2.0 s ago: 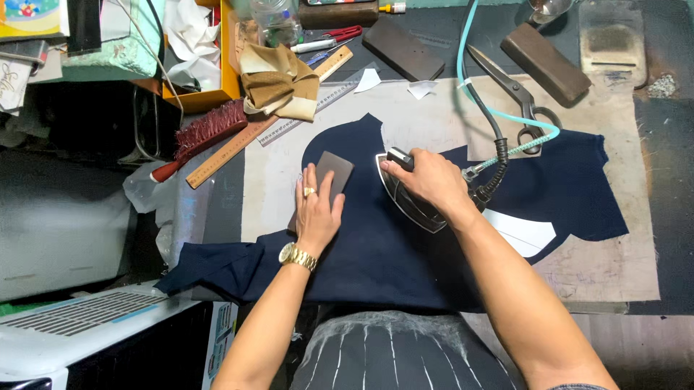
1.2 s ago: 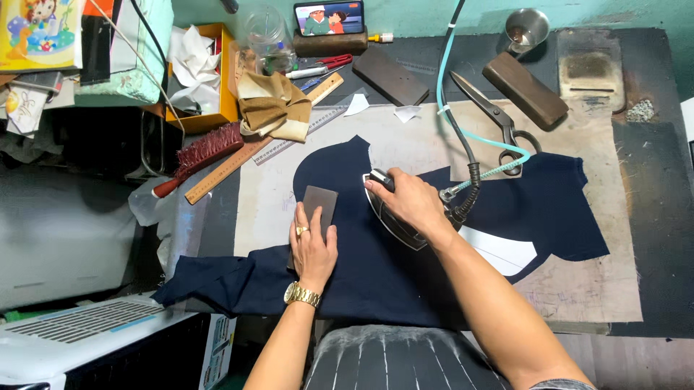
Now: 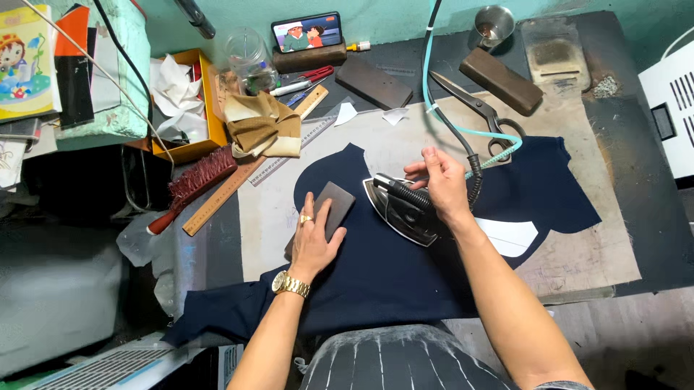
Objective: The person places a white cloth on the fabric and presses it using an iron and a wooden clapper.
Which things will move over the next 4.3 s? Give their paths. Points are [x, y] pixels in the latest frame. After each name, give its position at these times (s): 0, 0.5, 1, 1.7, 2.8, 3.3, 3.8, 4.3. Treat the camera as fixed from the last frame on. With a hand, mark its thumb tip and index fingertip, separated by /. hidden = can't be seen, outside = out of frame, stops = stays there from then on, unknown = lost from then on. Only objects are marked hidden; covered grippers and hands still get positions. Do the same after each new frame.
steam iron with black handle: [406, 209] [401, 209] [406, 208] [407, 206] [410, 229] [421, 211] [427, 224] [403, 202]
left hand: [344, 229]/[329, 200] [345, 228]/[319, 201] [346, 226]/[318, 201] [347, 223]/[318, 197] [339, 224]/[314, 201] stops
right hand: [430, 148]/[417, 157] [392, 166]/[406, 163] [379, 202]/[393, 172] [374, 188]/[402, 190] [379, 227]/[403, 220] [399, 188]/[424, 189] [404, 209]/[426, 206] [378, 183]/[401, 187]

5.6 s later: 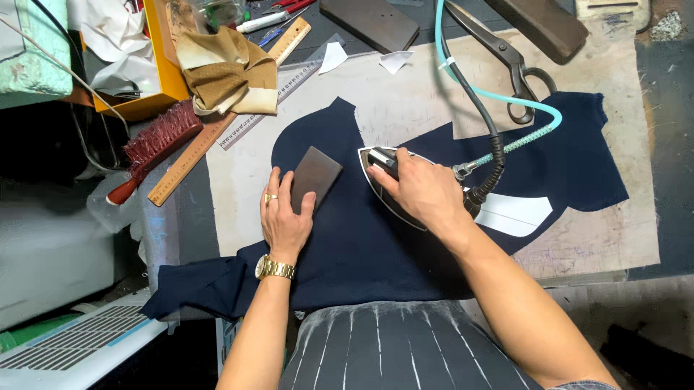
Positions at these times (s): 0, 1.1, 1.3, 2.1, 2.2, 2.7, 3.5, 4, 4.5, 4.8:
steam iron with black handle: [406, 188] [404, 197] [406, 197] [414, 212] [415, 209] [406, 191] stops
grey-brown rectangular clapper block: [309, 185] [308, 186] [308, 185] [309, 185] [309, 185] [310, 185] [315, 152] [326, 220] [299, 173] [298, 179]
left hand: [313, 193]/[291, 175] [312, 193]/[291, 174] [312, 194]/[291, 175] [313, 194]/[291, 175] [312, 193]/[291, 175] [312, 194]/[292, 176] [335, 160]/[306, 131] [343, 233]/[316, 201] [319, 179]/[286, 154] [318, 190]/[281, 160]
right hand: [373, 171]/[403, 170] [370, 195]/[396, 189] [370, 187]/[396, 183] [381, 216]/[403, 205] [383, 203]/[408, 192] [374, 176]/[404, 173] [375, 177]/[402, 172] [375, 177]/[401, 167] stops

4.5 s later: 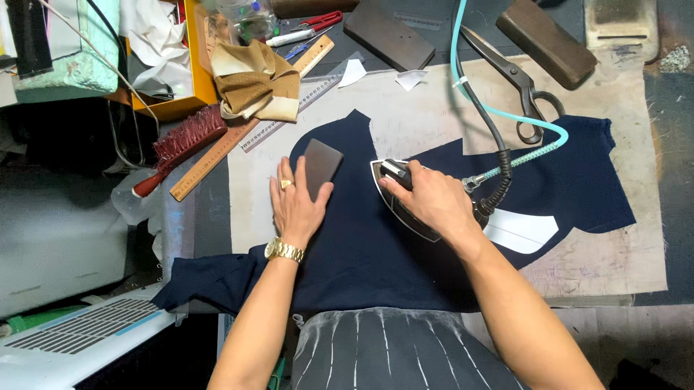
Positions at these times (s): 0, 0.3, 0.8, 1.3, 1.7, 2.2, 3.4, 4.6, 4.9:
steam iron with black handle: [414, 199] [416, 200] [415, 201] [416, 200] [416, 200] [415, 201] [400, 220] [415, 202] [413, 203]
grey-brown rectangular clapper block: [313, 177] [312, 182] [335, 210] [334, 184] [341, 215] [327, 149] [327, 182] [327, 188] [322, 175]
left hand: [332, 183]/[302, 158] [330, 194]/[297, 163] [350, 226]/[334, 188] [350, 200]/[325, 162] [353, 231]/[335, 195] [344, 162]/[317, 129] [344, 194]/[320, 164] [344, 199]/[320, 170] [343, 183]/[313, 158]
right hand: [386, 182]/[410, 174] [386, 181]/[410, 174] [387, 183]/[411, 174] [386, 182]/[410, 173] [387, 182]/[412, 173] [386, 184]/[410, 175] [465, 192]/[470, 166] [391, 177]/[408, 172] [389, 175]/[407, 174]

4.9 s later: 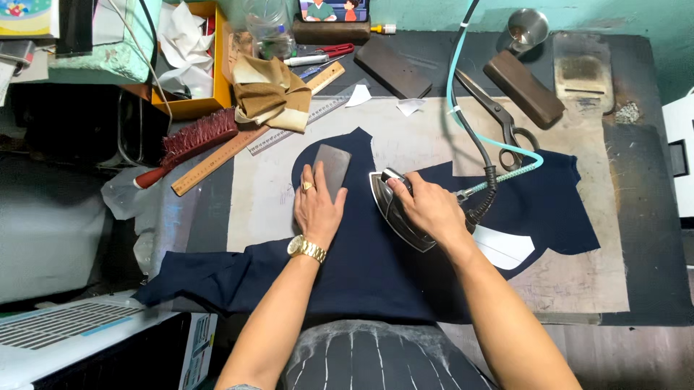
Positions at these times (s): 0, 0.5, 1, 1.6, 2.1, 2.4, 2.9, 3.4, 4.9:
grey-brown rectangular clapper block: [325, 181] [339, 242] [325, 187] [321, 186] [324, 185] [330, 186] [332, 168] stops
left hand: [344, 191]/[319, 164] [356, 257]/[332, 230] [340, 197]/[314, 171] [334, 190]/[307, 169] [334, 189]/[308, 169] [342, 196]/[315, 171] [343, 181]/[322, 154] [343, 182]/[322, 155] [338, 177]/[319, 155]

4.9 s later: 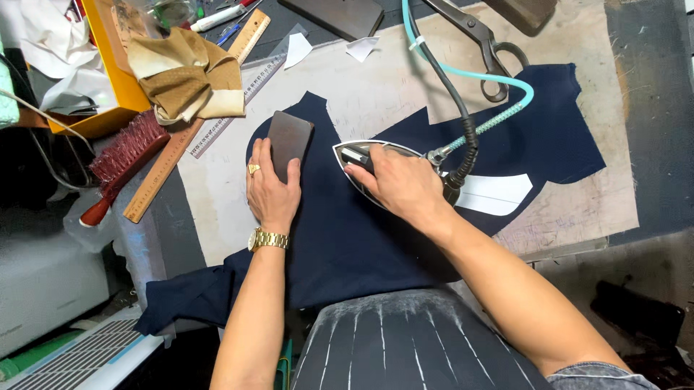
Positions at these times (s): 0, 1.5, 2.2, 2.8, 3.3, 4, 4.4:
steam iron with black handle: [388, 175] [385, 179] [375, 170] [391, 176] [393, 181] [380, 187] [380, 186]
grey-brown rectangular clapper block: [286, 152] [280, 150] [282, 149] [330, 239] [286, 180] [300, 198] [296, 194]
left hand: [297, 160]/[268, 141] [295, 160]/[267, 141] [292, 158]/[265, 138] [354, 242]/[319, 228] [305, 178]/[272, 162] [254, 216]/[257, 185] [316, 210]/[268, 183]
right hand: [351, 171]/[378, 165] [356, 178]/[387, 170] [340, 168]/[374, 164] [350, 172]/[369, 158] [349, 173]/[367, 163] [345, 171]/[363, 152] [345, 171]/[364, 151]

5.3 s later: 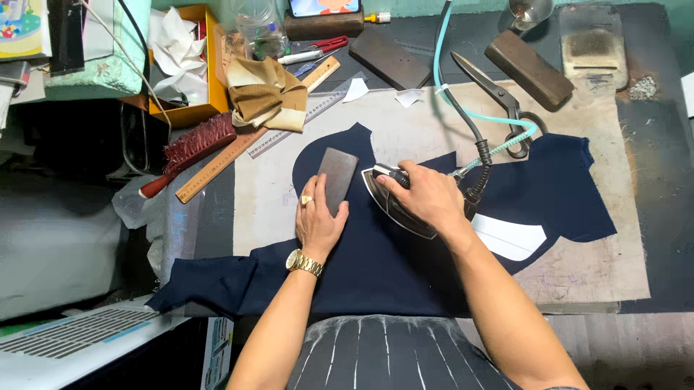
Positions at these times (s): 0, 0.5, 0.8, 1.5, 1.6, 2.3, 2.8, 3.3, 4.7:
steam iron with black handle: [407, 200] [410, 200] [410, 199] [411, 198] [411, 198] [410, 198] [410, 198] [411, 199] [451, 214]
grey-brown rectangular clapper block: [331, 186] [332, 186] [331, 185] [331, 184] [331, 185] [331, 185] [332, 185] [338, 221] [328, 188]
left hand: [343, 203]/[323, 175] [345, 203]/[324, 177] [345, 203]/[324, 177] [344, 203]/[325, 179] [344, 203]/[326, 179] [344, 203]/[328, 181] [344, 202]/[329, 182] [349, 243]/[336, 220] [342, 205]/[325, 185]
right hand: [384, 177]/[402, 170] [382, 184]/[399, 168] [381, 186]/[398, 171] [381, 186]/[398, 172] [381, 185]/[398, 171] [382, 185]/[399, 172] [381, 184]/[398, 173] [382, 186]/[399, 174] [421, 204]/[447, 200]

